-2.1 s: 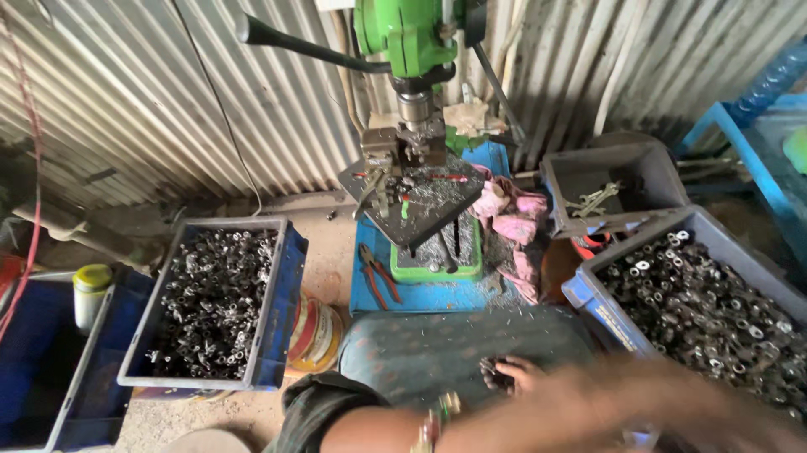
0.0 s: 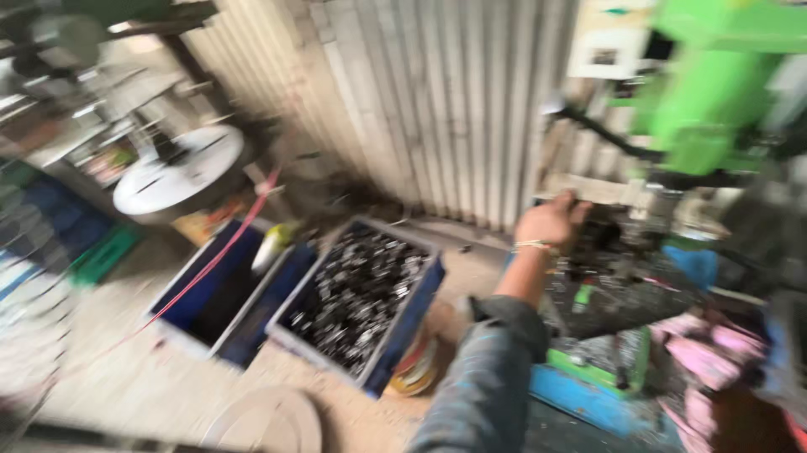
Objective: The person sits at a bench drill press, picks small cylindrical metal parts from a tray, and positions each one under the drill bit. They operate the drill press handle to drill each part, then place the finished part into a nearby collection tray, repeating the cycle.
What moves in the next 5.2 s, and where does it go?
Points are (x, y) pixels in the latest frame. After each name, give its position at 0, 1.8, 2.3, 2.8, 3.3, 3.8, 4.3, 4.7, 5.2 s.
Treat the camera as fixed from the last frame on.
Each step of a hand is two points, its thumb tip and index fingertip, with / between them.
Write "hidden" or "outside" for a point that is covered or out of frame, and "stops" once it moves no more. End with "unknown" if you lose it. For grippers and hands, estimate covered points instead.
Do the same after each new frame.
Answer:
metal jig clamp lever: hidden hidden (594, 265) (604, 268) (605, 264) (608, 263) (616, 256) (583, 259) (547, 263)
left hand: (593, 200)/(573, 188) (601, 198)/(570, 189) (577, 206)/(552, 194) (579, 206)/(554, 196) (584, 205)/(558, 199) (590, 202)/(564, 196) (587, 202)/(560, 181) (574, 227)/(534, 211) (552, 233)/(501, 221)

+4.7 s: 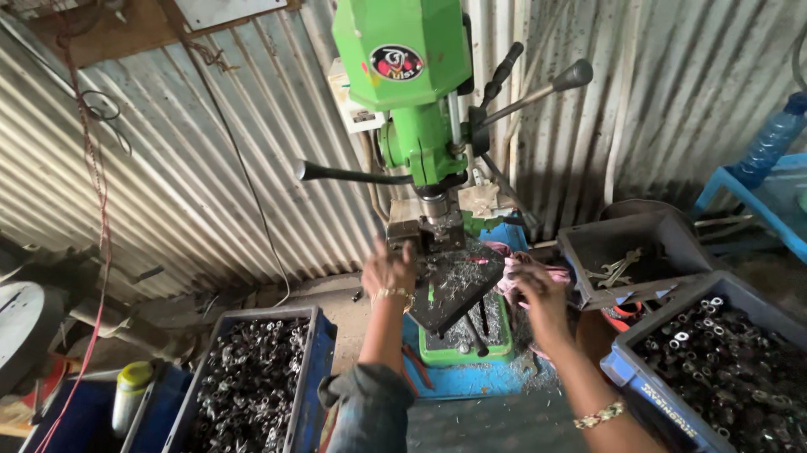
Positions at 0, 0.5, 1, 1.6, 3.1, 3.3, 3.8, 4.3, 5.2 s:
drill press feed handle: (520, 103) (520, 103) (520, 103) (520, 103) (522, 105) (516, 130) (509, 149) (512, 152) (515, 159)
metal jig clamp lever: (428, 267) (406, 282) (409, 279) (409, 272) (443, 264) stops
left hand: (407, 245)/(376, 245) (397, 256)/(357, 263) (398, 250)/(357, 254) (397, 248)/(358, 249) (407, 235)/(387, 221) stops
right hand: (516, 279)/(512, 272) (452, 247)/(445, 252) (453, 268)/(445, 258) (454, 273)/(455, 265) (595, 77)/(613, 34) (575, 100)/(571, 73) (562, 154)/(557, 146) (563, 167)/(563, 160) (569, 183)/(567, 174)

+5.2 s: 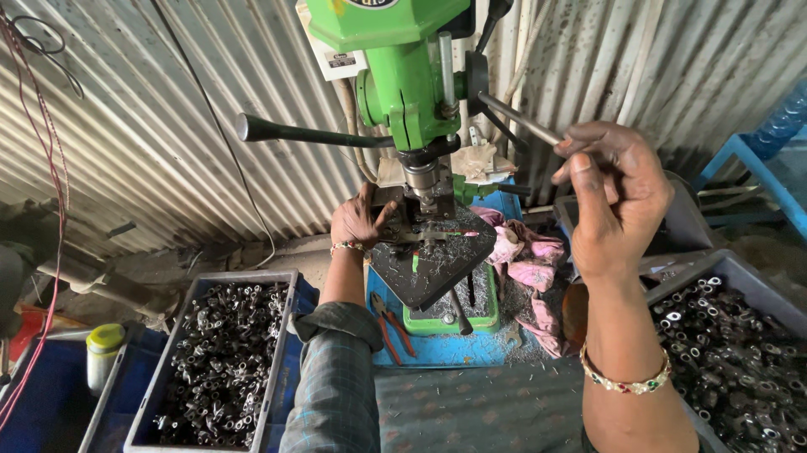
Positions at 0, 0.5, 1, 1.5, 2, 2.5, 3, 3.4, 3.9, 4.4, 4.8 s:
drill press feed handle: (517, 118) (517, 121) (521, 126) (531, 48) stops
metal jig clamp lever: (429, 235) (430, 235) (431, 225) (391, 237) (393, 243) (394, 241) (400, 246) (395, 239) (407, 244) (434, 232) (434, 230)
small cylindrical metal part: hidden hidden hidden hidden hidden hidden hidden (467, 234) (455, 223) hidden hidden
left hand: (395, 201)/(371, 188) (398, 200)/(372, 186) (387, 189)/(368, 180) (386, 220)/(347, 225) (381, 217)/(340, 219) (381, 218)/(341, 217) (384, 216)/(344, 215) (384, 215)/(344, 214) (384, 215)/(347, 213) (389, 205)/(371, 177) (391, 205)/(376, 183)
right hand: (580, 152)/(579, 140) (582, 163)/(579, 150) (577, 189)/(583, 169) (463, 228)/(462, 222) (454, 209)/(440, 209) (427, 248)/(412, 237) (418, 258)/(411, 237) (454, 234)/(462, 227) (441, 231)/(452, 215) (505, 226)/(518, 218) (664, 70)/(710, 28)

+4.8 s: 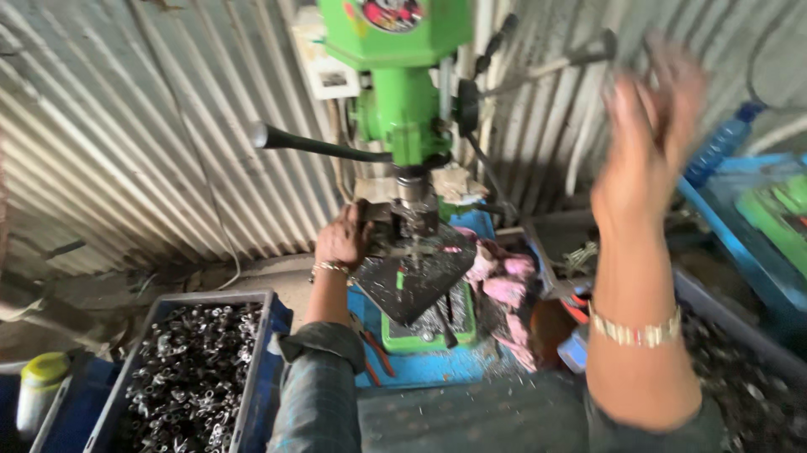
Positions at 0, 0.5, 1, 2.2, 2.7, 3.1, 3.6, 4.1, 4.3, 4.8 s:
drill press feed handle: (523, 78) (503, 126) (505, 136) (486, 144) (480, 144) (492, 140) (488, 140) (502, 79) stops
metal jig clamp lever: (411, 249) (391, 258) (387, 262) (386, 262) (390, 264) (406, 251) (409, 242) (365, 259) stops
left hand: (370, 224)/(354, 203) (360, 235)/(340, 205) (358, 239)/(340, 217) (353, 235)/(335, 218) (350, 236)/(328, 215) (365, 225)/(353, 203) (368, 218)/(355, 198) (373, 287)/(336, 274) (403, 415)/(371, 386) outside/(355, 423)
right hand: (622, 106)/(657, 74) (556, 130)/(543, 131) (556, 151)/(540, 147) (545, 174)/(528, 158) (543, 182)/(527, 177) (561, 175)/(548, 163) (550, 179)/(537, 169) (501, 252)/(502, 242) (444, 239)/(437, 239) (520, 233)/(495, 225)

